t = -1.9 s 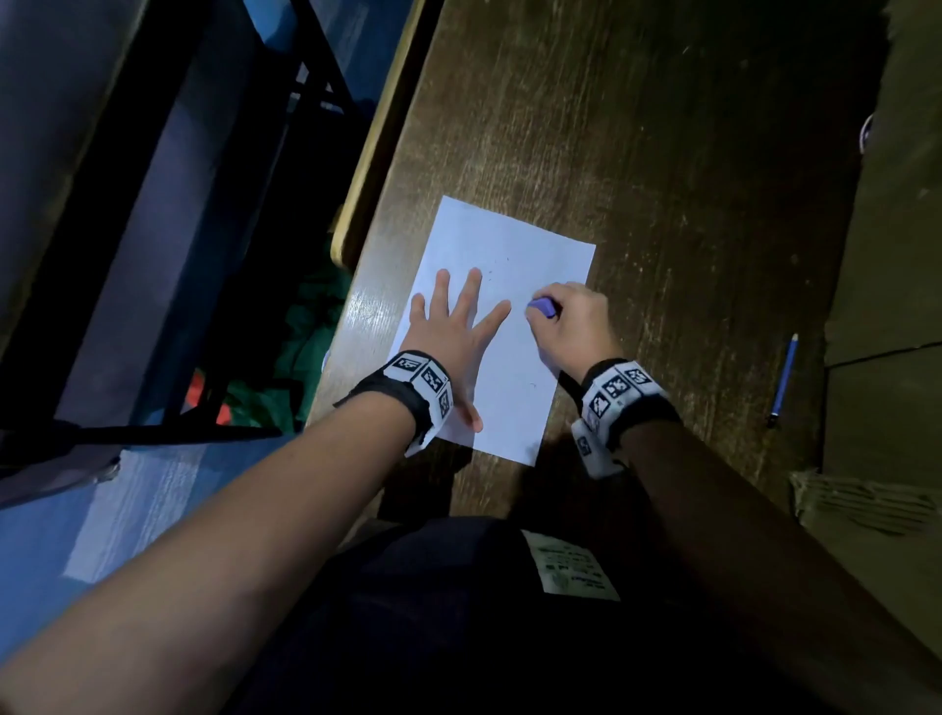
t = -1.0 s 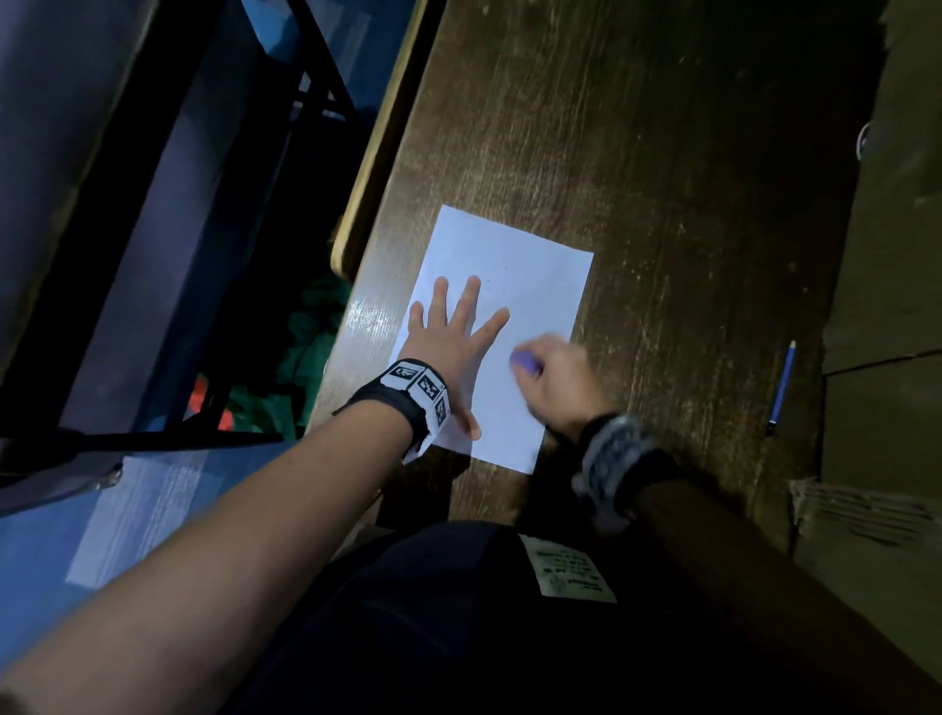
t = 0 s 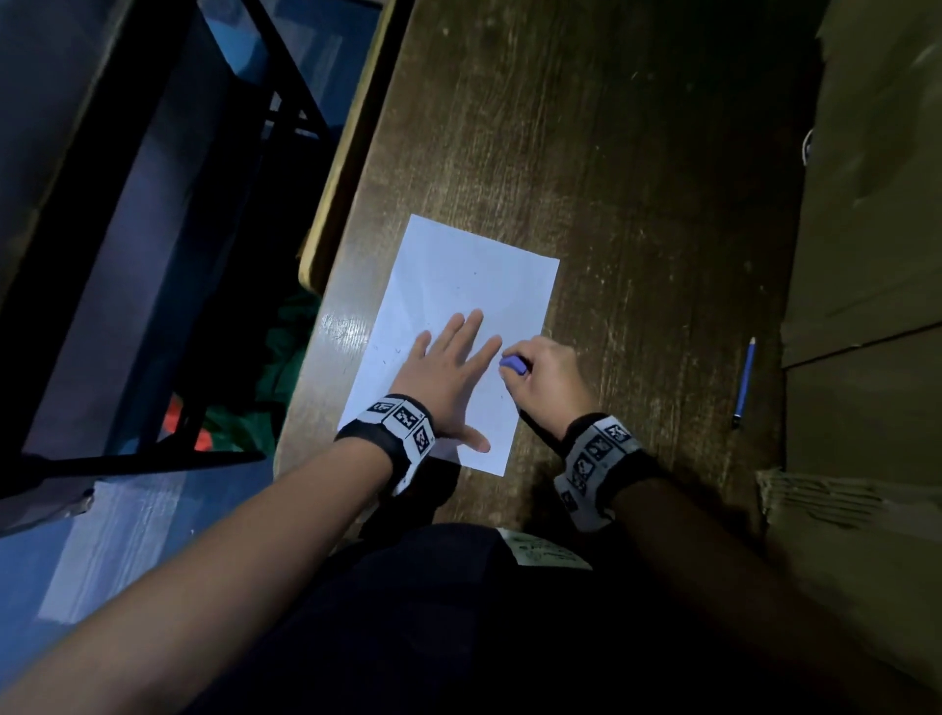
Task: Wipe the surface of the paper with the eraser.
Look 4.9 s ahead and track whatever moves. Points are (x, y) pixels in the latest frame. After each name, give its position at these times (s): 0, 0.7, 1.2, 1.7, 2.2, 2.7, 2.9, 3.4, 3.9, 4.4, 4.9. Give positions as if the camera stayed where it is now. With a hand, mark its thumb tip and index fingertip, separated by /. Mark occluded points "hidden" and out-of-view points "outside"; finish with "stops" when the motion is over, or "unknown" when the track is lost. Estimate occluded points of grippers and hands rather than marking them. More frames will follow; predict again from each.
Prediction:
small purple-blue eraser: (514, 364) (515, 366) (517, 340) (487, 389) (478, 420) (485, 315) (449, 413) (474, 369) (500, 324) (473, 345) (456, 418)
left hand: (488, 447)/(491, 334) (482, 451)/(493, 334) (482, 454)/(486, 330) (483, 449)/(481, 324) (476, 441)/(482, 323) (443, 435)/(446, 309) (444, 434)/(445, 307) (441, 438)/(462, 316) (440, 438)/(461, 314) (439, 437)/(463, 311) (442, 430)/(458, 303)
right hand: (506, 366)/(503, 364) (507, 367)/(503, 373) (508, 342)/(506, 342) (484, 396)/(484, 402) (473, 430)/(472, 432) (478, 319)/(475, 322) (447, 420)/(451, 430) (468, 370)/(469, 381) (496, 323)/(492, 326) (466, 349)/(468, 356) (452, 417)/(448, 423)

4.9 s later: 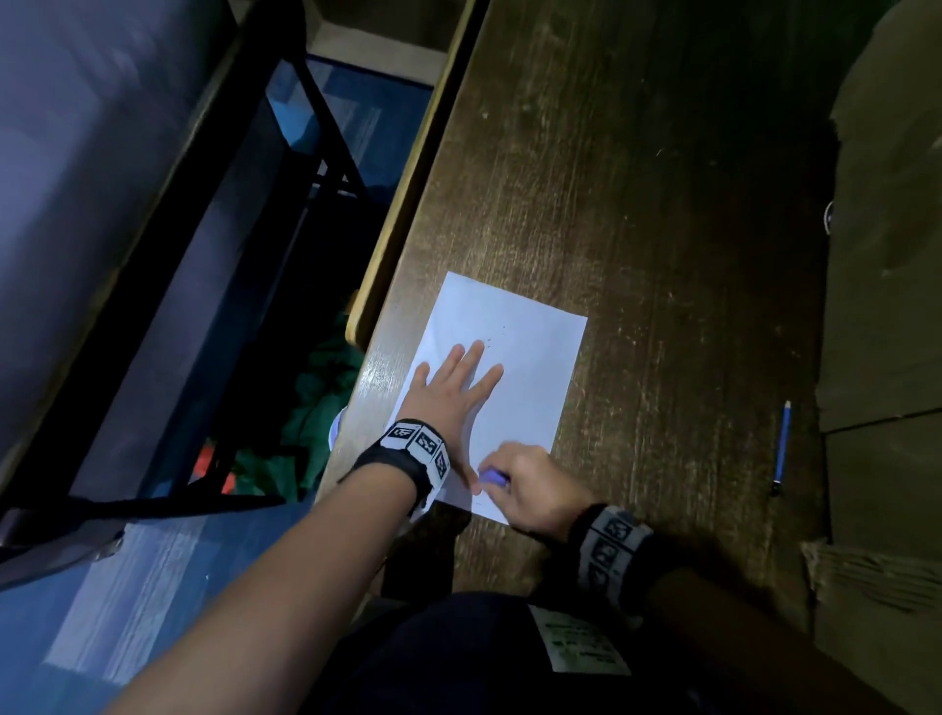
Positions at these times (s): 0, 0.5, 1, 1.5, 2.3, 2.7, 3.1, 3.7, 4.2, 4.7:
white sheet of paper: (483, 401) (485, 400) (485, 401) (486, 398) (488, 392) (473, 383) (473, 382) (473, 382) (488, 408) (521, 418)
small purple-blue eraser: (493, 478) (501, 443) (511, 411) (545, 387) (516, 475) (470, 397) (452, 403) (438, 407) (497, 391) (518, 407)
left hand: (477, 488)/(495, 362) (477, 491)/(496, 362) (477, 491)/(495, 362) (474, 494)/(494, 364) (469, 472)/(480, 358) (437, 461)/(439, 346) (435, 469)/(438, 346) (434, 474)/(437, 347) (432, 475)/(450, 360) (464, 489)/(465, 366)
right hand: (489, 476)/(484, 482) (496, 441)/(493, 446) (503, 410)/(500, 412) (538, 388)/(534, 387) (509, 480)/(505, 481) (462, 398)/(458, 401) (444, 401)/(443, 410) (433, 412)/(434, 421) (492, 391)/(485, 393) (506, 408)/(506, 406)

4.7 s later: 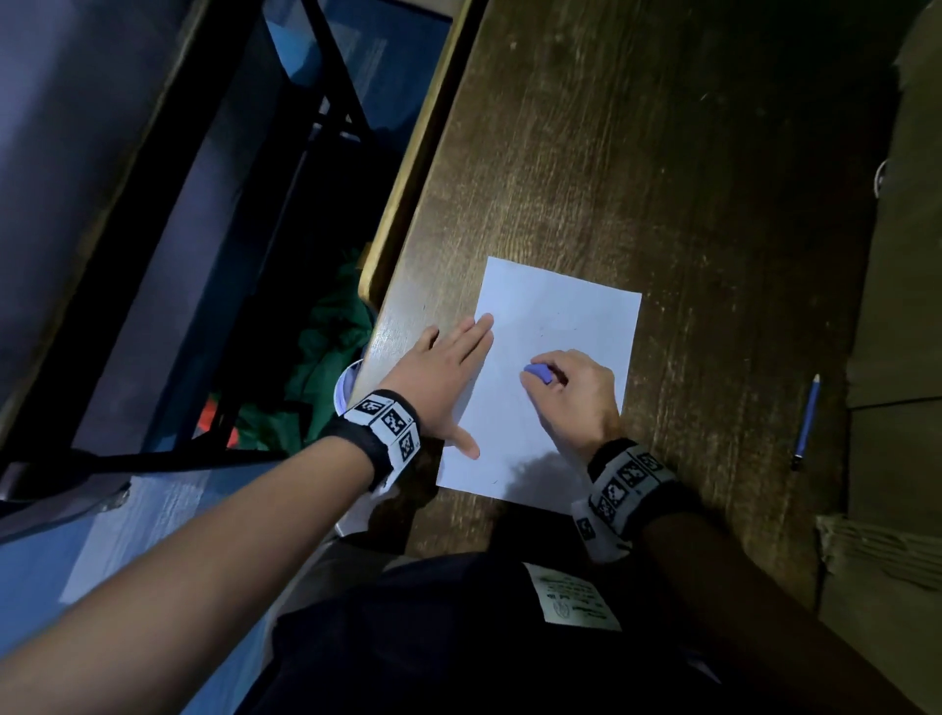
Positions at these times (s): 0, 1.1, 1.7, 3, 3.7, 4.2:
white sheet of paper: (543, 385) (544, 388) (545, 390) (524, 357) (523, 380) (520, 378)
small purple-blue eraser: (540, 373) (518, 356) (491, 448) (582, 392) (484, 317) (456, 371)
left hand: (482, 455)/(485, 329) (476, 462)/(488, 325) (477, 465)/(487, 326) (502, 437)/(476, 338) (453, 438)/(447, 307) (453, 437)/(448, 306)
right hand: (528, 374)/(528, 372) (512, 357)/(514, 369) (485, 448)/(489, 456) (573, 389)/(583, 392) (477, 323)/(479, 332) (451, 378)/(456, 391)

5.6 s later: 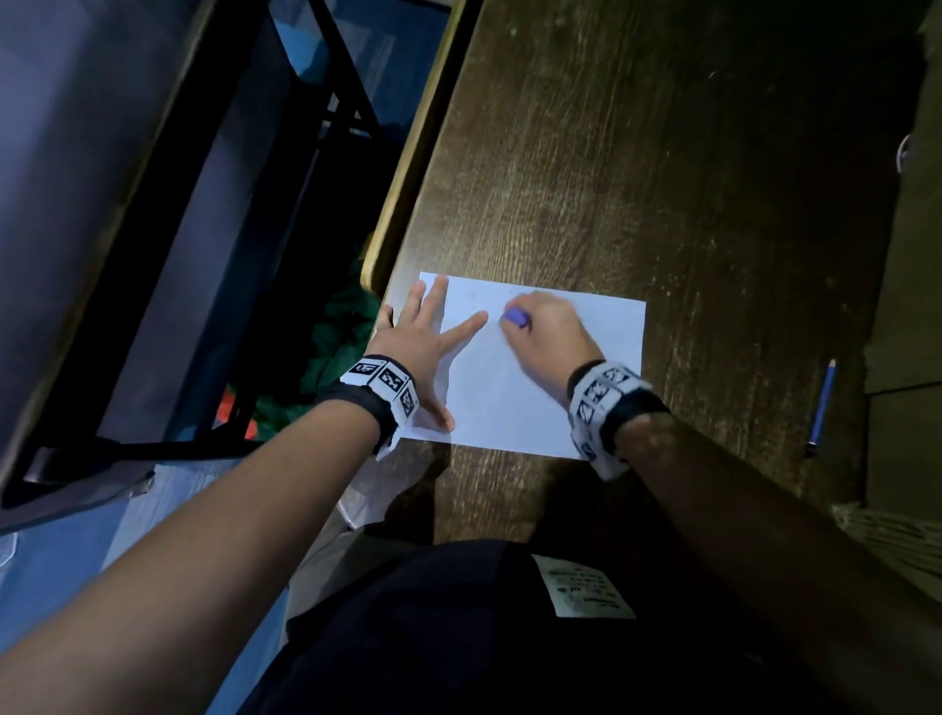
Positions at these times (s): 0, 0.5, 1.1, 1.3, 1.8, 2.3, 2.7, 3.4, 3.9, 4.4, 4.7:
white sheet of paper: (527, 367) (525, 365) (527, 364) (528, 365) (526, 365) (527, 365) (525, 365) (522, 358) (523, 358) (494, 362) (491, 366)
small purple-blue eraser: (515, 317) (530, 334) (494, 392) (585, 331) (572, 335) (531, 334) (553, 317) (496, 368) (543, 341) (521, 371) (534, 308)
left hand: (452, 430)/(480, 308) (454, 429)/(480, 306) (455, 429)/(479, 305) (454, 429)/(480, 305) (455, 428)/(481, 304) (455, 427)/(481, 303) (455, 425)/(482, 303) (449, 414)/(480, 293) (446, 416)/(479, 294) (492, 418)/(503, 303) (478, 426)/(495, 298)
right hand: (512, 317)/(514, 330) (523, 337)/(522, 342) (489, 392)/(490, 398) (577, 331)/(577, 328) (562, 337)/(561, 338) (518, 334)/(517, 334) (543, 318)/(539, 321) (492, 368)/(494, 378) (535, 341)/(533, 349) (510, 373)/(510, 374) (526, 309)/(525, 311)

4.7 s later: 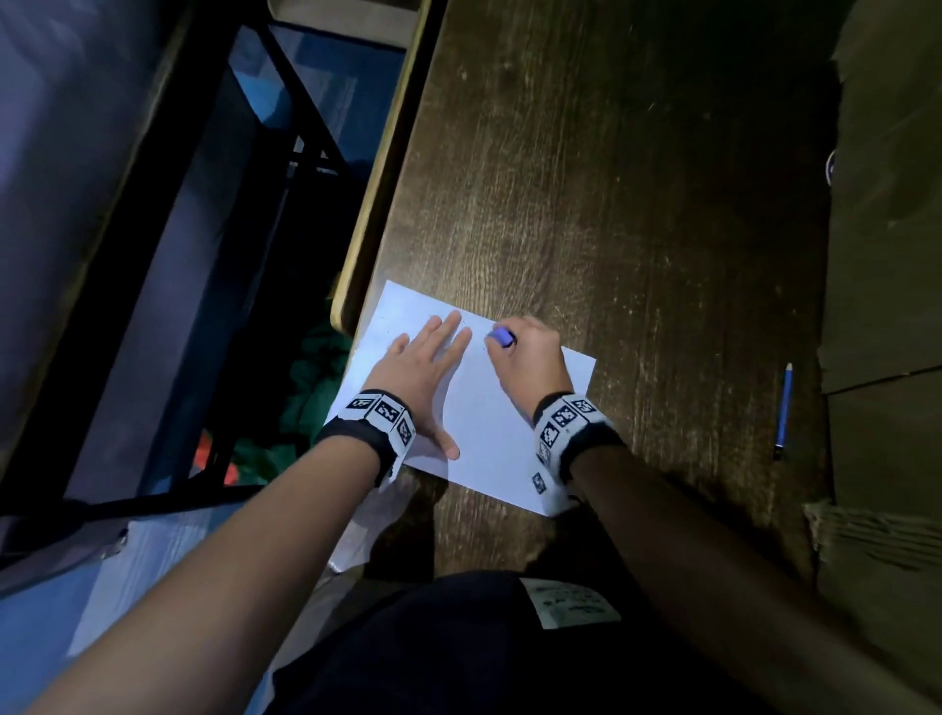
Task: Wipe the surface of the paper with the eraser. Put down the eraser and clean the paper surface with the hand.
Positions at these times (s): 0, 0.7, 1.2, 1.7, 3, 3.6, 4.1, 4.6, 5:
white sheet of paper: (465, 395) (464, 395) (463, 393) (464, 394) (454, 424) (453, 428) (451, 438) stops
small purple-blue eraser: (502, 336) (505, 342) (485, 412) (492, 424) (631, 356) stops
left hand: (457, 456)/(464, 328) (455, 460)/(478, 338) (456, 459)/(484, 338) (456, 458)/(484, 337) (458, 487)/(468, 364) (525, 434)/(531, 376) (453, 401)/(444, 358) (451, 420)/(440, 375) (516, 462)/(513, 412)
right hand: (494, 338)/(494, 339) (498, 341)/(497, 342) (476, 416)/(474, 418) (488, 425)/(492, 432) (543, 393)/(559, 377) (565, 439)/(561, 454) (567, 441)/(571, 448) stops

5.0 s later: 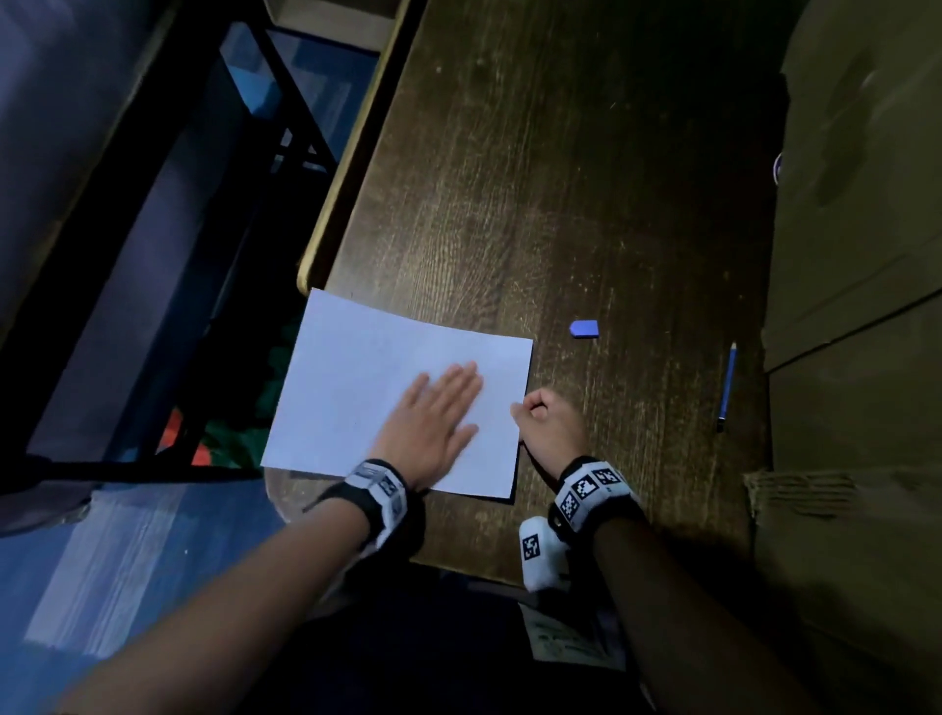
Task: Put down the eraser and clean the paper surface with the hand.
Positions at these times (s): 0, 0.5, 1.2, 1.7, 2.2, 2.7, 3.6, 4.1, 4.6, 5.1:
white sheet of paper: (405, 398) (407, 398) (410, 411) (405, 412) (403, 413) (406, 410) (408, 410) (410, 408) (415, 411) (418, 412)
left hand: (470, 423)/(470, 378) (496, 387)/(503, 346) (374, 412)/(385, 366) (361, 384)/(371, 335) (367, 365)/(371, 317) (426, 357)/(424, 314) (462, 413)/(468, 364) (388, 485)/(423, 444) (426, 454)/(459, 413) (445, 409)/(468, 368)

